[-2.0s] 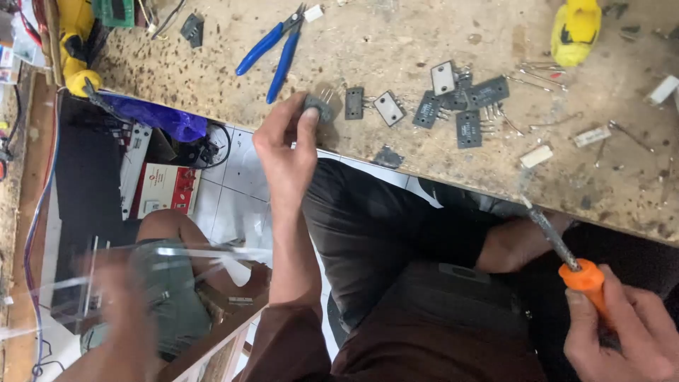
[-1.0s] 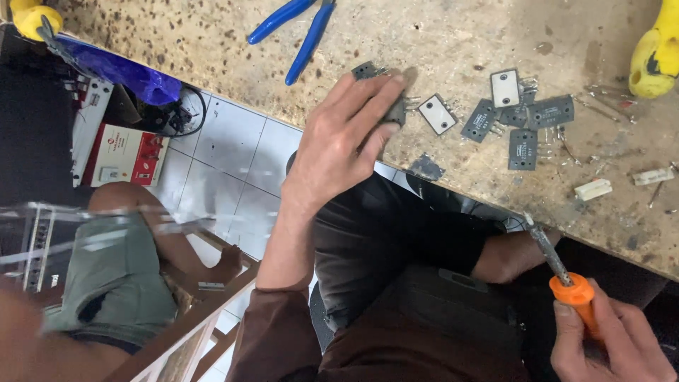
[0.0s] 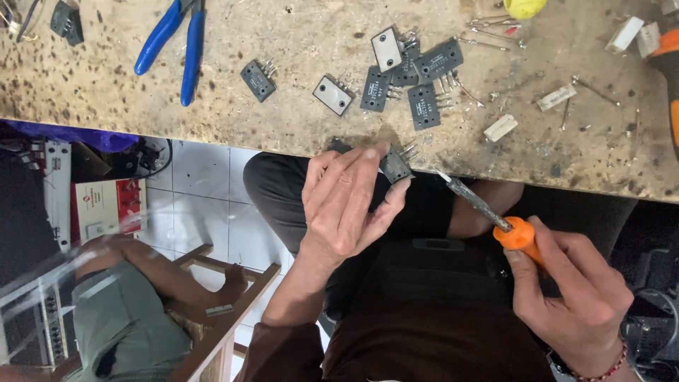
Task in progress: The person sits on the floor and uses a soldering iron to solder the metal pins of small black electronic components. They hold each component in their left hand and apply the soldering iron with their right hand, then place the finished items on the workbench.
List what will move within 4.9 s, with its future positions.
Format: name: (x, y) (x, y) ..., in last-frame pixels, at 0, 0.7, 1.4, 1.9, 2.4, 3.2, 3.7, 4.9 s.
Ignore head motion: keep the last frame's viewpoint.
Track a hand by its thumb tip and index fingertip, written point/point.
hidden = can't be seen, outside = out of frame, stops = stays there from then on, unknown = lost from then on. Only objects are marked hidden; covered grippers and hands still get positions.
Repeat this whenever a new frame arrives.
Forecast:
orange-handled soldering iron: (513, 233) (513, 237) (510, 244) (505, 241) (509, 235) (517, 242) (516, 238) (526, 246)
black power transistor with metal back: (394, 166) (392, 194) (400, 194) (400, 190) (402, 193) stops
left hand: (408, 174)/(377, 152) (409, 196)/(381, 173) (414, 199)/(400, 183) (411, 189)/(402, 191) (409, 191)/(412, 202) (425, 202)/(411, 184) (425, 202)/(416, 189) (416, 186)/(408, 188)
right hand: (514, 244)/(533, 225) (515, 245)/(531, 225) (510, 250)/(528, 230) (517, 240)/(526, 227) (520, 234)/(532, 223) (525, 238)/(541, 232) (521, 237)/(538, 227) (531, 245)/(546, 244)

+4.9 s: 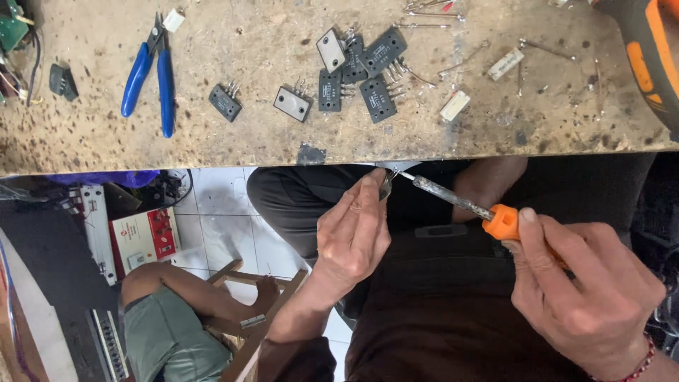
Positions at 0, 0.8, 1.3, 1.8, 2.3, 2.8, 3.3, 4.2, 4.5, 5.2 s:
orange-handled soldering iron: (502, 222) (514, 219) (505, 214) (505, 205) (520, 193) (510, 197) (501, 199) (496, 200) (497, 202) (503, 205)
black power transistor with metal back: (384, 188) (384, 192) (383, 179) (382, 178) (379, 181) (372, 183) stops
left hand: (383, 179)/(367, 183) (388, 201)/(373, 173) (387, 187)/(373, 177) (385, 185)/(372, 187) (383, 186)/(368, 191) stops
right hand: (507, 220)/(520, 217) (520, 227)/(534, 204) (518, 220)/(526, 201) (515, 215)/(529, 189) (530, 209)/(544, 178) (524, 203)/(536, 180) (512, 213)/(525, 185) (512, 205)/(517, 187) (511, 213)/(518, 180) (516, 215)/(527, 188)

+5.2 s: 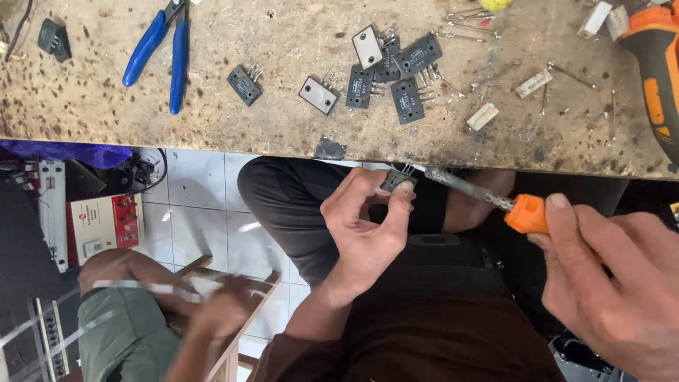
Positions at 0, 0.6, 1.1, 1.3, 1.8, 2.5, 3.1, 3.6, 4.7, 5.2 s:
orange-handled soldering iron: (526, 213) (540, 199) (528, 214) (531, 214) (532, 216) (563, 195) (521, 214) (522, 212) (524, 208) (522, 214)
left hand: (408, 181)/(395, 186) (407, 183)/(397, 184) (409, 183)/(397, 183) (407, 186)/(400, 182) (405, 184)/(401, 183) (394, 188)/(381, 171) (399, 186)/(386, 174) (400, 185)/(385, 173) (401, 185)/(394, 182) (402, 184)/(391, 179)
right hand: (536, 224)/(553, 199) (555, 211)/(571, 191) (538, 227)/(555, 200) (538, 227)/(561, 202) (545, 224)/(561, 210) (585, 208)/(604, 181) (528, 221)/(544, 203) (532, 216)/(547, 205) (534, 211)/(553, 205) (536, 219)/(546, 205)

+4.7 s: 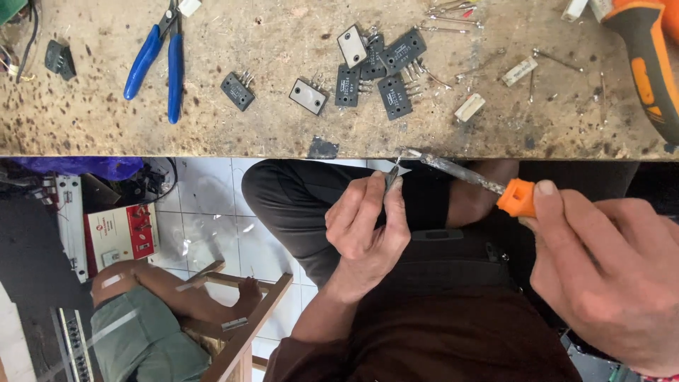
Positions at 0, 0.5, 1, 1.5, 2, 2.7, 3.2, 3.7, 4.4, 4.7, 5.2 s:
orange-handled soldering iron: (517, 197) (515, 203) (519, 202) (518, 197) (514, 202) (509, 206) (501, 199) (492, 196) (505, 200) stops
black power transistor with metal back: (390, 178) (389, 174) (386, 174) (388, 173) (388, 175) (399, 177) (389, 173) (383, 167) stops
left hand: (393, 180)/(385, 177) (394, 179)/(382, 174) (393, 178)/(377, 171) (389, 179)/(382, 178) (389, 181)/(383, 173) (390, 183)/(396, 177) (377, 172)/(399, 170) (358, 173)/(402, 192) (393, 171)/(391, 200) (396, 171)/(391, 200) (399, 172)/(392, 200)
right hand: (527, 200)/(545, 193) (530, 208)/(538, 193) (527, 213)/(545, 191) (523, 203)/(542, 186) (520, 209)/(538, 187) (514, 211)/(531, 192) (510, 198)/(521, 188) (496, 198)/(513, 187) (512, 204)/(529, 187) (516, 214)/(528, 186) (511, 209)/(528, 184)

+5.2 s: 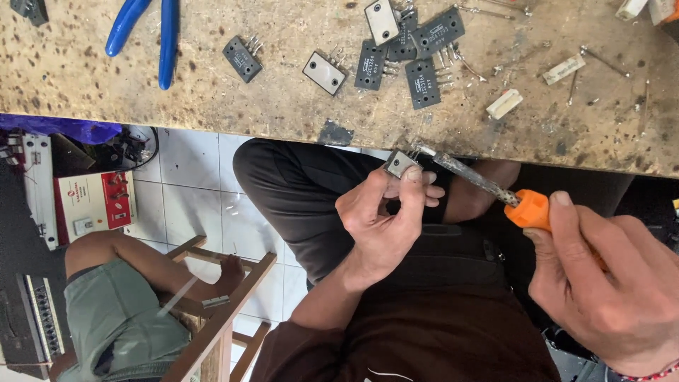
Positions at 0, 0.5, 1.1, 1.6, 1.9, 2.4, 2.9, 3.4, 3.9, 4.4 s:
orange-handled soldering iron: (527, 209) (540, 199) (538, 204) (547, 210) (538, 223) (530, 220) (547, 220) (542, 214) (536, 224) (575, 208)
black power transistor with metal back: (402, 166) (401, 170) (401, 173) (400, 179) (400, 179) (400, 181) (399, 187) (409, 192) (411, 189) (393, 178)
left hand: (420, 171)/(408, 200) (418, 174)/(408, 204) (419, 179)/(412, 200) (414, 187)/(405, 216) (415, 184)/(404, 215) (419, 184)/(415, 203) (415, 188)/(407, 211) (428, 194)/(423, 203) (427, 190)/(423, 203) (404, 186)/(393, 213)
right hand: (529, 218)/(553, 194) (542, 204)/(568, 194) (543, 210)/(568, 201) (554, 221)/(574, 209) (547, 235)/(566, 217) (539, 227)/(556, 214) (553, 235)/(578, 218) (548, 222)/(570, 209) (548, 234)/(565, 221) (585, 226)/(614, 196)

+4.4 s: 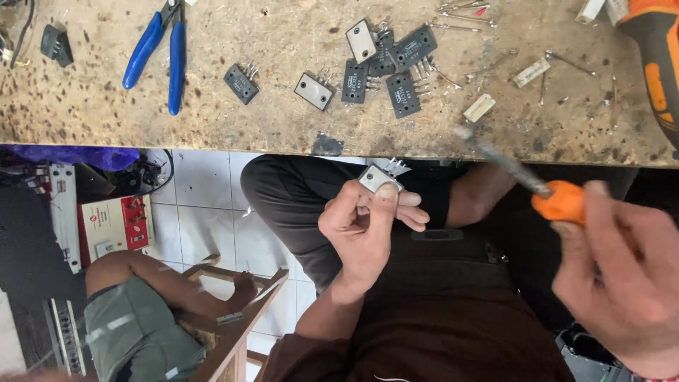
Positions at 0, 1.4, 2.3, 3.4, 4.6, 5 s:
orange-handled soldering iron: (558, 202) (537, 217) (498, 226) (555, 228) (545, 214) (535, 213)
black power transistor with metal back: (380, 181) (385, 181) (392, 176) (289, 145) (202, 81) (202, 81)
black power transistor with metal back: (314, 91) (314, 91) (314, 91) (314, 91) (308, 94) (304, 145)
left hand: (389, 188)/(383, 214) (382, 191)/(397, 193) (393, 187)/(407, 192) (291, 148)/(313, 167) (327, 102)/(281, 68) (336, 147)/(248, 151)
right hand: (569, 218)/(592, 187) (540, 229)/(561, 195) (508, 242)/(506, 218) (565, 234)/(577, 219) (547, 225)/(565, 202) (538, 221)/(556, 202)

